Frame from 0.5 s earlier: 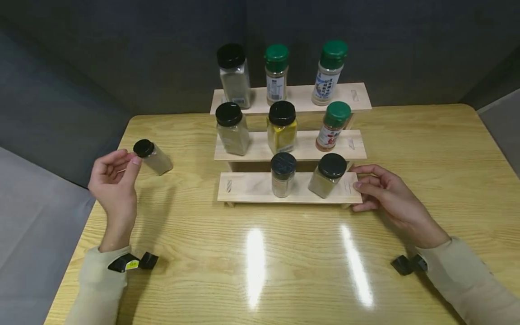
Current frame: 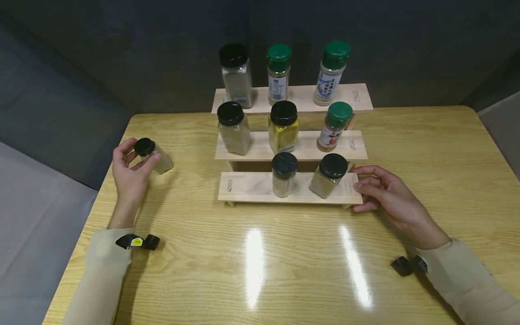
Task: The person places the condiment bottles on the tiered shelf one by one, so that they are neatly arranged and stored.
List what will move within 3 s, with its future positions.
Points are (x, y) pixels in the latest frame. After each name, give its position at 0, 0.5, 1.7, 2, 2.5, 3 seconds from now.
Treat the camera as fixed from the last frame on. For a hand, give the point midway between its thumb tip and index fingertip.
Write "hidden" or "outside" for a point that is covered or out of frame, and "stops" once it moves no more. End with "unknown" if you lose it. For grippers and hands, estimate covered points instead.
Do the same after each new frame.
square glass spice jar with black lid: (154, 155) (153, 155) (178, 168) (199, 172) (226, 176) (235, 176)
left hand: (157, 147) (164, 151) (188, 165) (207, 170) (236, 174) (246, 174)

